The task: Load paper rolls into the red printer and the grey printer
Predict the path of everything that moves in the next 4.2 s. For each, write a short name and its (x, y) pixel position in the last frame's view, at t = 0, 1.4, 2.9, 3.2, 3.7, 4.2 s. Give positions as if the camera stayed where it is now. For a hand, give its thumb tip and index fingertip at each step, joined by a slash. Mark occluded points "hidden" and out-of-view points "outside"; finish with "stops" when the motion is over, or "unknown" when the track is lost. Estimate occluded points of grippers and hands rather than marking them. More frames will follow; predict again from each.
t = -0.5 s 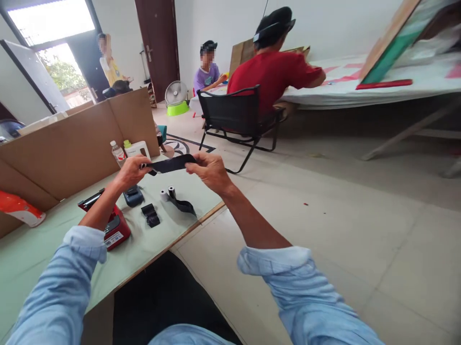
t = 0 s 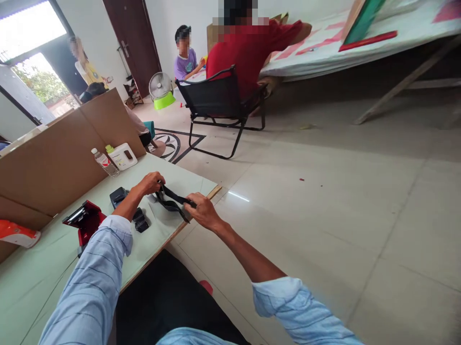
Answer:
white paper roll with dark tail: hidden (151, 206) (111, 242) (104, 253) (85, 262) (87, 275)
black paper roll with dark tail: (160, 188) (158, 201) stops
left hand: (159, 185)/(165, 186) (148, 216)/(156, 207) (105, 254)/(111, 239) (101, 263)/(105, 245) (90, 279)/(79, 251) (86, 302)/(77, 262)
right hand: (186, 203)/(185, 207) (182, 212)/(175, 206) (106, 241)/(108, 239) (101, 249)/(101, 247) (76, 265)/(84, 264) (78, 284)/(91, 283)

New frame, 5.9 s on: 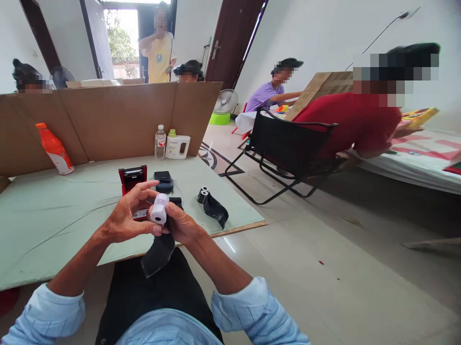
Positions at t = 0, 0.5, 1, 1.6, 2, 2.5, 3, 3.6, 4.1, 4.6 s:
white paper roll with dark tail: (159, 209) (154, 216) (161, 211) (156, 216) (161, 214) (166, 211) (165, 212) (156, 227) (159, 222) (170, 212)
left hand: (162, 235)/(160, 185) (155, 231)/(164, 201) (166, 228)/(165, 188) (158, 233)/(168, 200) (166, 233)/(169, 194) (167, 228)/(162, 193) (168, 227)/(162, 201) (156, 241)/(166, 217) (166, 240)/(171, 203) (171, 231)/(165, 193)
right hand: (168, 204)/(150, 214) (155, 215)/(151, 225) (169, 207)/(156, 220) (160, 213)/(155, 224) (167, 212)/(157, 225) (176, 204)/(156, 217) (172, 201)/(152, 217) (158, 225)/(155, 234) (164, 218)/(159, 231) (175, 199)/(159, 217)

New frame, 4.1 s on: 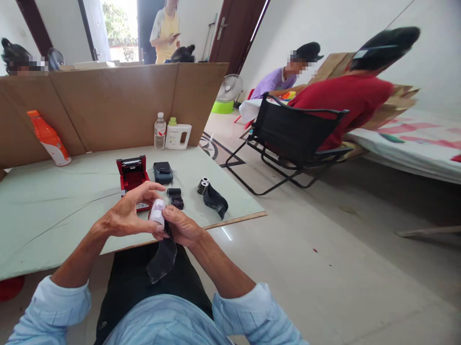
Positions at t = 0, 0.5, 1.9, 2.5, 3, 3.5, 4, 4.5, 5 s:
white paper roll with dark tail: (157, 214) (168, 203) (152, 216) (151, 216) (148, 224) (153, 221) (156, 219) (152, 220) (153, 223)
left hand: (164, 231)/(169, 194) (169, 223)/(163, 184) (153, 230)/(151, 194) (152, 234)/(151, 197) (151, 237)/(161, 212) (162, 241)/(163, 201) (161, 238)/(164, 197) (155, 235)/(164, 211) (160, 238)/(163, 212)
right hand: (162, 210)/(157, 222) (173, 190)/(157, 208) (160, 208)/(164, 222) (160, 211)/(163, 226) (150, 220)/(151, 227) (159, 216)/(154, 226) (164, 213)/(157, 228) (155, 218)/(155, 225) (157, 221)/(154, 227)

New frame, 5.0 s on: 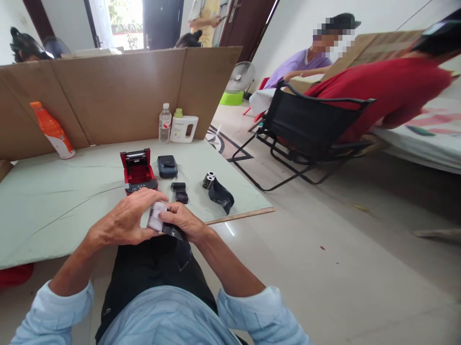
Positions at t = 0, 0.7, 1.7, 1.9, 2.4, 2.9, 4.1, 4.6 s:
white paper roll with dark tail: (157, 217) (163, 209) (157, 219) (164, 210) (163, 215) (160, 211) (162, 220) (161, 222)
left hand: (164, 232)/(167, 206) (169, 227)/(159, 194) (163, 235)/(168, 208) (164, 220)/(160, 194) (169, 229)/(158, 199) (165, 220)/(151, 196) (164, 241)/(165, 204) (163, 239)/(166, 207)
right hand: (161, 214)/(158, 221) (171, 204)/(157, 217) (161, 214)/(159, 227) (172, 207)/(161, 221) (170, 209)/(157, 223) (155, 217)/(153, 203) (168, 217)/(157, 228) (166, 219)/(157, 231)

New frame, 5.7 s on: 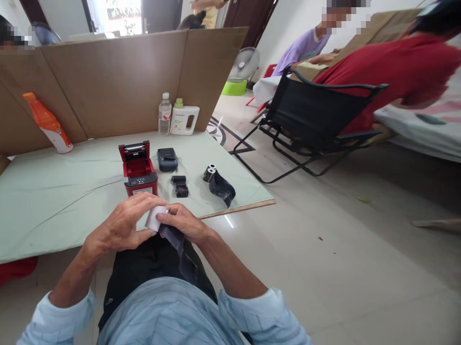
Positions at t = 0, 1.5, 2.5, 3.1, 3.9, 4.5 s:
white paper roll with dark tail: (156, 218) (155, 217) (155, 231) (141, 239) (145, 237) (151, 234)
left hand: (156, 229)/(169, 209) (157, 231)/(165, 201) (146, 231)/(166, 223) (141, 244)/(151, 230) (148, 250)/(142, 222) (151, 247)/(155, 220)
right hand: (157, 214)/(157, 225) (160, 213)/(156, 228) (149, 229)/(156, 234) (137, 238)/(144, 243) (147, 234)/(149, 245) (152, 233)/(154, 242)

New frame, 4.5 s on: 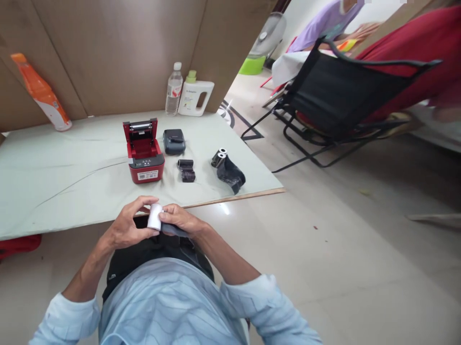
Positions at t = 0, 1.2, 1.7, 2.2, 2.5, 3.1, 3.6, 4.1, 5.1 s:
white paper roll with dark tail: (155, 217) (156, 210) (155, 216) (155, 215) (156, 213) (156, 215) (157, 212) (157, 218) (167, 185)
left hand: (155, 229)/(160, 203) (155, 223)/(163, 197) (146, 217)/(163, 210) (151, 223)/(166, 208) (148, 218)/(167, 210) (149, 221)/(167, 209) (155, 225)/(164, 197) (149, 222)/(165, 217) (163, 201)/(168, 173)
right hand: (157, 215)/(157, 225) (160, 210)/(158, 218) (154, 214)/(155, 218) (155, 215)/(153, 219) (151, 215)/(157, 219) (155, 215)/(156, 219) (161, 211)/(157, 220) (156, 216)/(156, 220) (163, 190)/(159, 189)

